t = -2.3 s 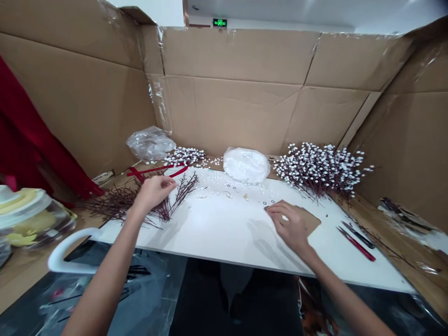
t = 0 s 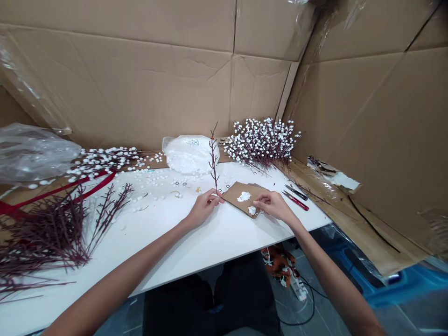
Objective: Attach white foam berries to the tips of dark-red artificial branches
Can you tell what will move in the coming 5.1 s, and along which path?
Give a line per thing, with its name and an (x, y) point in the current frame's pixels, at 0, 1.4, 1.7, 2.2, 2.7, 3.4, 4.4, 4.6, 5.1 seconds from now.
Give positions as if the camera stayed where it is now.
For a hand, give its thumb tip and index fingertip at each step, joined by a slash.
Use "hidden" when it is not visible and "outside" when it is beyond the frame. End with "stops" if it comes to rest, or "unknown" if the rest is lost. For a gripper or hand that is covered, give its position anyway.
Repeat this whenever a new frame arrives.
dark-red artificial branch: (214, 161) (207, 163) (209, 164) (211, 163) (214, 163) (218, 164) (221, 165) stops
small cardboard glue applicator: (254, 208) (218, 167) (217, 172) (221, 168) (218, 172) (226, 163) (231, 161) (230, 161) (236, 158)
right hand: (253, 203)/(255, 206) (222, 170)/(221, 169) (222, 176)/(219, 175) (227, 174)/(224, 170) (224, 176)/(220, 174) (232, 169)/(229, 167) (236, 168)/(233, 163) (236, 167)/(232, 164) (241, 164)/(238, 160)

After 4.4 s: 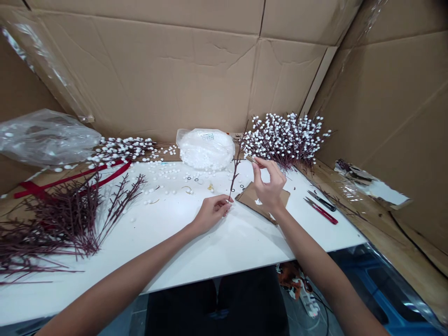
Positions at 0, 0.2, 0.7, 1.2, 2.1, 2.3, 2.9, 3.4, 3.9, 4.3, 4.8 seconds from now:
dark-red artificial branch: (237, 161) (239, 161) (239, 162) (242, 162) (244, 162) (245, 162) (246, 162) (247, 162) (249, 163) stops
small cardboard glue applicator: (250, 159) (249, 158) (257, 155) (251, 156) (261, 152) (268, 151) (269, 148) (267, 148) (273, 147) (268, 149) (277, 146)
right hand: (256, 166)/(252, 161) (255, 166)/(251, 161) (262, 163)/(259, 157) (258, 163)/(255, 158) (266, 160)/(264, 154) (271, 159)/(270, 153) (272, 155)/(271, 151) (272, 155)/(270, 150) (277, 155)/(275, 149) (273, 157)/(271, 150) (282, 154)/(282, 147)

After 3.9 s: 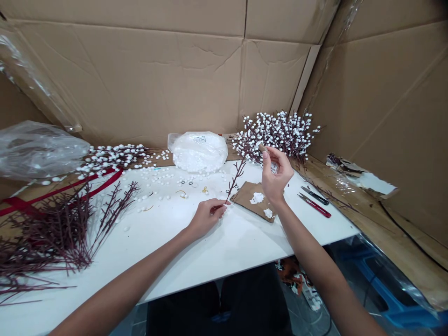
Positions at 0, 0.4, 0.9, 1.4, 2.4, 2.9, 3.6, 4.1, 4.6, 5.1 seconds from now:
small cardboard glue applicator: (262, 147) (258, 149) (266, 146) (272, 143) (276, 141) (278, 141) (268, 146) (277, 143) (269, 145) (270, 145)
right hand: (267, 155)/(265, 149) (263, 157)/(260, 150) (272, 153)/(271, 146) (276, 152)/(277, 144) (281, 150)/(280, 142) (282, 151)/(282, 142) (272, 154)/(273, 148) (280, 151)/(281, 144) (273, 154)/(273, 147) (274, 154)/(276, 147)

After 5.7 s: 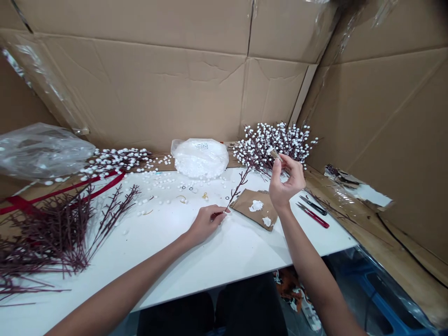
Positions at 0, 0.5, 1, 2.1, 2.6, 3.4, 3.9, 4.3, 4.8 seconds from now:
dark-red artificial branch: (244, 175) (238, 175) (237, 176) (227, 178) (226, 178) (186, 175) (165, 169) (145, 149) (158, 47)
small cardboard glue applicator: (274, 153) (261, 169) (268, 217) (269, 227) (269, 227) (269, 227) (269, 227) hidden hidden
left hand: (225, 214)/(230, 214) (224, 213)/(229, 213) (225, 213)/(229, 212) (222, 215)/(227, 216) (222, 215)/(226, 214) (202, 256)/(210, 245) (194, 255)/(198, 260) (168, 225)/(179, 219) (124, 234)/(132, 228)
right hand: (278, 163)/(279, 156) (266, 171)/(263, 169) (270, 212)/(266, 214) unknown

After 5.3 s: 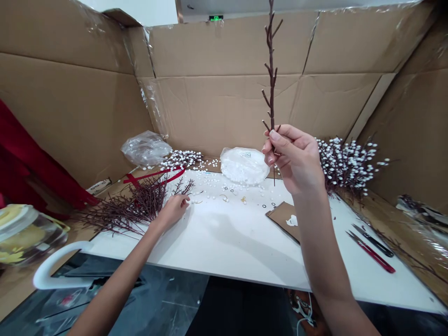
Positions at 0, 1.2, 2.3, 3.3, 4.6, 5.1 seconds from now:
dark-red artificial branch: (272, 84) (290, 81) (298, 84) (283, 77) (257, 94) (256, 94)
white foam berry: hidden hidden hidden (247, 151) (255, 133) (256, 134)
left hand: (186, 204)/(190, 202) (204, 195)/(206, 196) (219, 183)/(216, 182) (247, 152)/(248, 149) (252, 124)/(258, 138) (254, 127)/(259, 142)
right hand: (269, 132)/(268, 137) (287, 125)/(283, 131) (293, 123)/(290, 128) (280, 127)/(279, 133) (267, 134)/(269, 141) (265, 137)/(270, 143)

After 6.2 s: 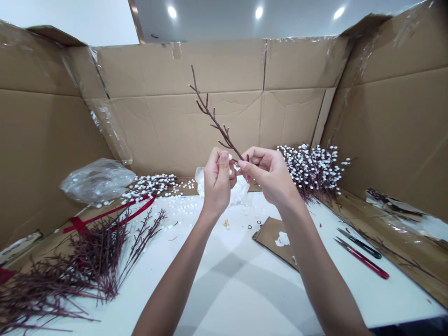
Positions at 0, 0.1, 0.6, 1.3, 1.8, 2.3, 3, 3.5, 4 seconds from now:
dark-red artificial branch: (216, 122) (215, 122) (214, 120) (213, 119) (212, 122) (213, 120) (228, 116) (226, 118) (222, 127)
white foam berry: (230, 157) (230, 156) (230, 157) (231, 157) (233, 158) (232, 158) (244, 141) (249, 146) (245, 150)
left hand: (230, 150)/(228, 168) (230, 150)/(228, 167) (231, 150)/(227, 167) (231, 151)/(226, 168) (235, 151)/(230, 168) (233, 150)/(231, 168) (215, 147)/(226, 169) (229, 161)/(227, 178) (226, 164)/(229, 178)
right hand: (237, 166)/(243, 168) (236, 166)/(242, 168) (237, 164)/(242, 169) (239, 162)/(242, 168) (238, 163)/(242, 169) (237, 162)/(240, 168) (244, 154)/(239, 146) (238, 151)/(239, 157) (239, 153)/(238, 156)

